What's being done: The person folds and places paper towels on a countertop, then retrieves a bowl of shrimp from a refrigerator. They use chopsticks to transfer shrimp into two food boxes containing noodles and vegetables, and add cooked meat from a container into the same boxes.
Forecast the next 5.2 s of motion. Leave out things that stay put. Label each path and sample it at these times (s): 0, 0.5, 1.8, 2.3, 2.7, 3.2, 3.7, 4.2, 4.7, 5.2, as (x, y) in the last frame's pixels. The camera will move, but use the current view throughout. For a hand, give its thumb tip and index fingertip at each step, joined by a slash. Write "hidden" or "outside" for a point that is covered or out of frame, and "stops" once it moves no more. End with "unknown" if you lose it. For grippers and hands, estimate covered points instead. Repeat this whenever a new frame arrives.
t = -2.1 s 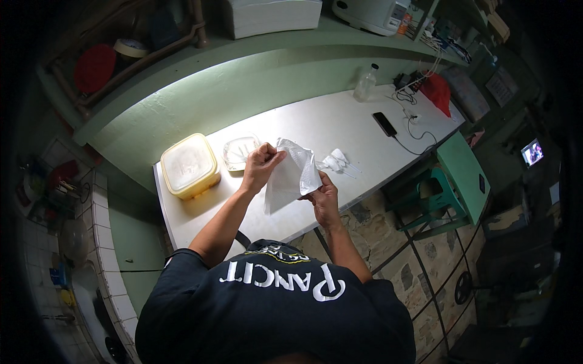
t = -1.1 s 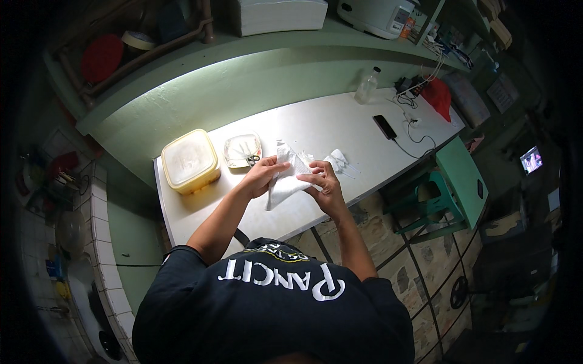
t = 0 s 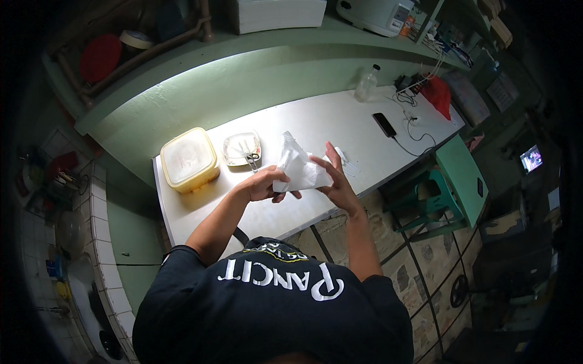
white paper towel: (299, 168) (305, 178) (264, 145) (284, 147) hidden hidden hidden hidden hidden hidden
bunch of folded white paper towels: (305, 157) (305, 157) (306, 162) (302, 154) (302, 154) (321, 139) (315, 157) (315, 158) (309, 163) (312, 160)
left hand: (288, 178)/(297, 179) (294, 186)/(298, 189) (265, 159)/(267, 159) (283, 164)/(288, 168) (293, 165)/(298, 167) (309, 160)/(312, 150) (302, 170)/(305, 151) (305, 168)/(303, 153) (301, 169)/(306, 158) (298, 165)/(301, 154)
right hand: (315, 186)/(312, 161) (310, 171)/(311, 170) (306, 169)/(315, 160) (314, 148)/(313, 144) (312, 148)/(313, 140) (316, 150)/(320, 140) (313, 165)/(315, 158) (313, 167)/(316, 159) (312, 170)/(313, 164) (310, 171)/(318, 157)

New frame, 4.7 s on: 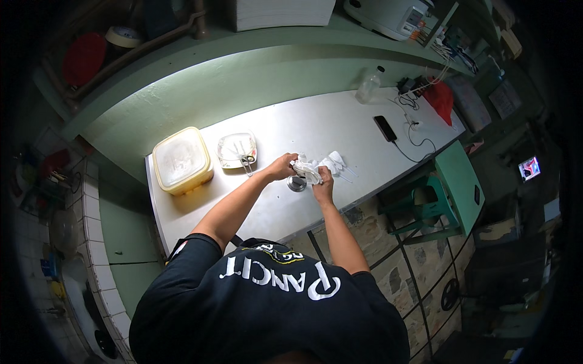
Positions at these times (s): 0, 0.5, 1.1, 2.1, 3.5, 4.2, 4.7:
white paper towel: hidden hidden outside (312, 13) (315, 155) (317, 179) (301, 152)
left hand: (299, 174)/(304, 163) (296, 170)/(299, 158) (306, 54)/(311, 26) outside (263, 143)/(269, 137) (310, 185)/(306, 171) (295, 148)/(294, 143)
right hand: (309, 175)/(311, 170) (307, 177)/(317, 161) outside (338, 60)/(339, 54) (362, 176)/(363, 168) (366, 159)/(342, 143) (319, 154)/(318, 150)

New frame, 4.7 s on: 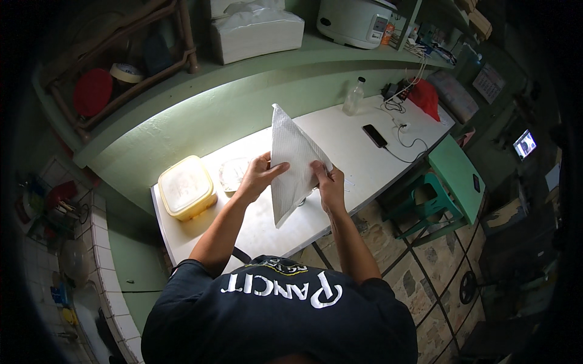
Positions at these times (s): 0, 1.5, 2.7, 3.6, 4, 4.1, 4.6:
white paper towel: (293, 164) (307, 179) (269, 170) hidden hidden hidden hidden
left hand: (288, 162)/(287, 158) (287, 174)/(287, 179) (264, 183)/(265, 178) (302, 181)/(304, 177) (303, 180)/(301, 171) (302, 182)/(300, 173) (307, 183)/(304, 176)
right hand: (311, 164)/(310, 162) (327, 168)/(311, 160) (311, 172)/(312, 165) (311, 174)/(305, 169) (312, 174)/(312, 165) (312, 177)/(313, 168) (316, 173)/(316, 165)

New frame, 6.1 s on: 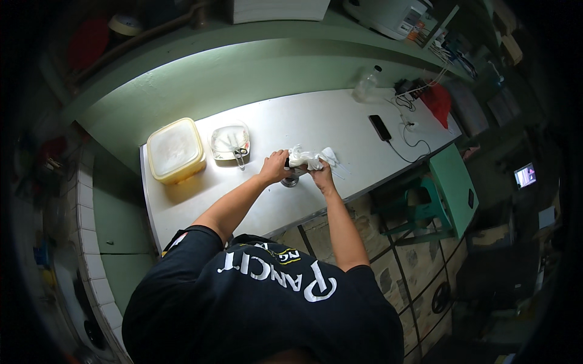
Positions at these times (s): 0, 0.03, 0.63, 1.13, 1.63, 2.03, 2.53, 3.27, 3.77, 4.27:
left hand: (292, 172)/(289, 155) (292, 171)/(289, 155) (289, 173)/(289, 157) (278, 167)/(281, 151) (244, 213)/(244, 216) (212, 238)/(217, 234) (158, 352)/(156, 338) outside/(304, 363) (287, 333)/(285, 330) (346, 347)/(345, 344)
right hand: (303, 166)/(305, 158) (302, 165)/(305, 158) (299, 165)/(304, 155) (325, 178)/(326, 172) (253, 220)/(265, 223) (207, 247)/(200, 247) (172, 306)/(172, 302) (198, 363)/(195, 359) outside outside

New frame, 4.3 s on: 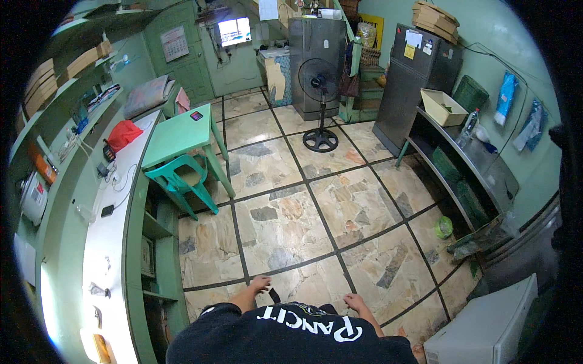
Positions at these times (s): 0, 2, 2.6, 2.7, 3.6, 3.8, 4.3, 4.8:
right hand: (343, 300)/(344, 300) (382, 97)/(382, 98) (389, 75)/(390, 76) (386, 75)/(388, 76) (381, 69)/(388, 70) (382, 73)/(392, 75) stops

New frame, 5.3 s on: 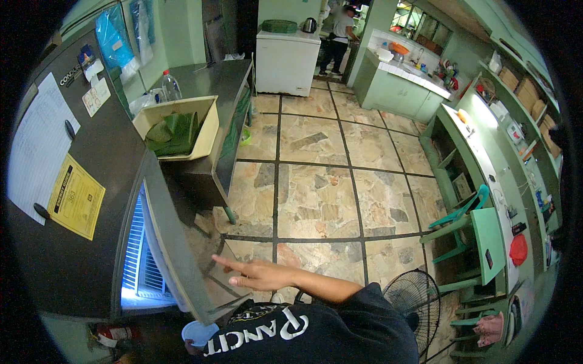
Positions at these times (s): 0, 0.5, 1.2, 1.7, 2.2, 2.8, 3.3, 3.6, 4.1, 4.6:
gray lower refrigerator door: (175, 246) (173, 261) hidden hidden hidden hidden hidden hidden hidden hidden
round white plastic tub: (199, 334) (261, 246) (334, 137) (416, 131) (436, 110) (461, 115) (461, 123) (462, 119) hidden hidden
left hand: (192, 320)/(193, 320) (226, 304)/(222, 302) (320, 137)/(317, 131) (400, 130)/(398, 137) (422, 112)/(422, 118) (406, 118)/(402, 117) (395, 114)/(390, 116) (390, 93)/(387, 93) (383, 63)/(380, 64) (378, 60)/(380, 61)
right hand: (233, 281)/(220, 252) (348, 190)/(343, 189) (370, 242)/(368, 249) (422, 176)/(420, 182) (435, 123)/(432, 127) (461, 126)/(459, 130) (462, 134)/(461, 137) (427, 112)/(428, 115) (390, 57)/(389, 56) (389, 58)/(388, 57)

